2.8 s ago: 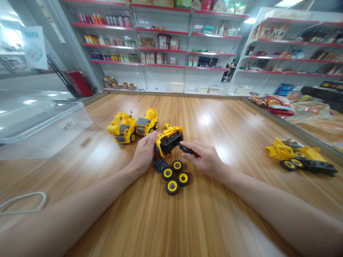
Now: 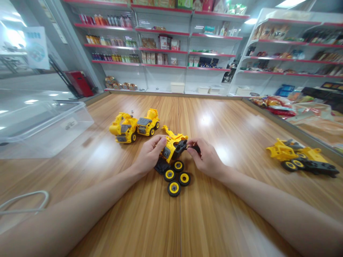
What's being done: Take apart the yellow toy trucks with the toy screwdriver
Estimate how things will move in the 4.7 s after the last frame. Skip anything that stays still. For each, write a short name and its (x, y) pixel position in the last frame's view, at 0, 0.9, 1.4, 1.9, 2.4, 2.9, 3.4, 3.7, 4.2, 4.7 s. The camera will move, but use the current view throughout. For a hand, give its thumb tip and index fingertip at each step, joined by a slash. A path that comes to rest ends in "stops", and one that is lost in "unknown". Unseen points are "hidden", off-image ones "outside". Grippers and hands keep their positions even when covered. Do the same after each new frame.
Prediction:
left hand: (166, 139)/(171, 139) (163, 137)/(168, 139) (159, 133)/(167, 139) (161, 134)/(168, 139) (162, 135)/(169, 139) (162, 138)/(168, 139) stops
right hand: (190, 149)/(189, 145) (188, 152)/(188, 143) (187, 154)/(187, 147) (186, 156)/(187, 149) (186, 157)/(184, 151) (188, 154)/(187, 147) (189, 154)/(187, 147) (190, 154)/(186, 145) (191, 150)/(188, 142) (192, 148)/(191, 138)

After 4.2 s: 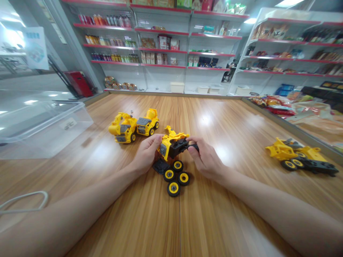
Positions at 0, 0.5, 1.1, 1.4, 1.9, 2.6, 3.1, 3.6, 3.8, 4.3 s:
left hand: (161, 137)/(167, 137) (162, 138)/(167, 138) (161, 137)/(167, 138) (161, 138)/(167, 138) (157, 132)/(166, 138) (166, 148)/(169, 140) (173, 160)/(171, 145) (175, 162)/(171, 147) (175, 164)/(173, 149) (175, 164)/(174, 149)
right hand: (191, 150)/(188, 141) (192, 148)/(191, 138) (191, 151)/(188, 142) (191, 150)/(189, 139) (188, 150)/(189, 143) (189, 148)/(188, 147) (189, 149)/(187, 147) (188, 151)/(187, 150) (189, 149)/(188, 153) (189, 150)/(188, 153)

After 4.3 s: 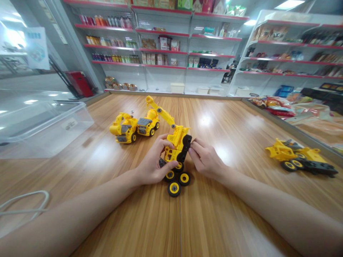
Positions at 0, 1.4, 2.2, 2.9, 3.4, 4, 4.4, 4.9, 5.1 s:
yellow toy crane truck: (177, 143) (178, 144) (170, 138) (167, 137) (166, 136) (165, 136) (166, 136) stops
black toy screwdriver: (192, 145) (195, 151) (193, 150) (200, 143) (183, 141) (195, 164) (196, 164) (193, 177) (195, 174)
small gray toy screw: hidden hidden hidden (188, 137) (180, 138) (181, 171) (183, 172) hidden hidden
left hand: (176, 165)/(174, 149) (174, 166)/(174, 150) (170, 155)/(165, 144) (168, 151)/(162, 143) (167, 148)/(161, 140) stops
right hand: (190, 150)/(189, 154) (190, 151)/(190, 153) (190, 152)/(189, 153) (198, 143)/(194, 138) (182, 142)/(176, 141) (182, 171)/(187, 171) (185, 169)/(188, 171) (185, 188)/(185, 182) (186, 182)/(188, 181)

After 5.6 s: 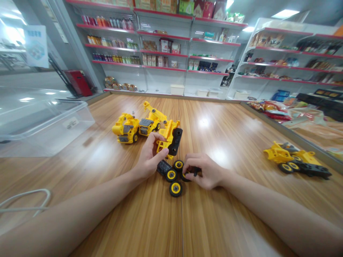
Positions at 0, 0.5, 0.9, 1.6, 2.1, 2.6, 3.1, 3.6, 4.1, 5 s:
yellow toy crane truck: (169, 139) (169, 139) (170, 139) (170, 138) (171, 141) (181, 152) (183, 149) (180, 147) (168, 139) (172, 141)
black toy screwdriver: (195, 171) (197, 164) (195, 170) (194, 171) (200, 156) (201, 156) (200, 152) (200, 148) (200, 145) (191, 148)
left hand: (169, 149)/(164, 143) (168, 149)/(164, 143) (169, 149)/(164, 143) (168, 149)/(163, 143) (168, 152)/(164, 146) (174, 166)/(175, 155) (177, 161)/(176, 143) (174, 154)/(175, 143) (160, 136)/(163, 138) (165, 137)/(166, 141)
right hand: (189, 178)/(187, 176) (184, 168)/(188, 166) (183, 180)/(186, 175) (183, 182)/(184, 177) (187, 155)/(188, 145) (188, 158)/(186, 148) (192, 151)/(190, 147) (192, 148)/(189, 148) (196, 145)/(190, 140) (188, 153)/(189, 148)

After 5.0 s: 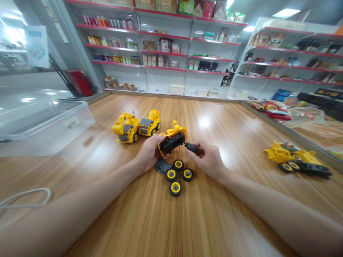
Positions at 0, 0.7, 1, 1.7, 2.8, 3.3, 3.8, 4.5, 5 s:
left hand: (165, 136)/(166, 140) (169, 138)/(168, 141) (168, 139)/(168, 140) (167, 138)/(168, 140) (165, 140)/(165, 140) (169, 143)/(168, 141) stops
right hand: (188, 152)/(189, 148) (188, 151)/(199, 160) (190, 150)/(200, 160) (187, 152)/(193, 156) (189, 151)/(199, 160) (187, 156)/(201, 162) (187, 156)/(200, 162) (187, 154)/(199, 161) (186, 155)/(197, 161)

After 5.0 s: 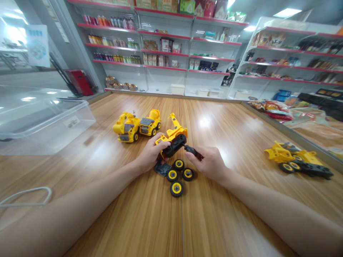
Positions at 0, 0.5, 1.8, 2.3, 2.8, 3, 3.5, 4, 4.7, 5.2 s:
left hand: (171, 143)/(168, 141) (172, 144)/(170, 142) (176, 148)/(173, 144) (178, 150)/(173, 144) (180, 159)/(172, 144) (180, 159)/(172, 143) (179, 157)/(170, 137) stops
right hand: (187, 155)/(198, 161) (188, 152)/(194, 158) (190, 151)/(189, 151) (188, 152)/(188, 153) (191, 149)/(191, 154) (192, 149)/(189, 149) (192, 149)/(192, 138) (189, 152)/(194, 137) (193, 149)/(197, 141) (192, 152)/(196, 143)

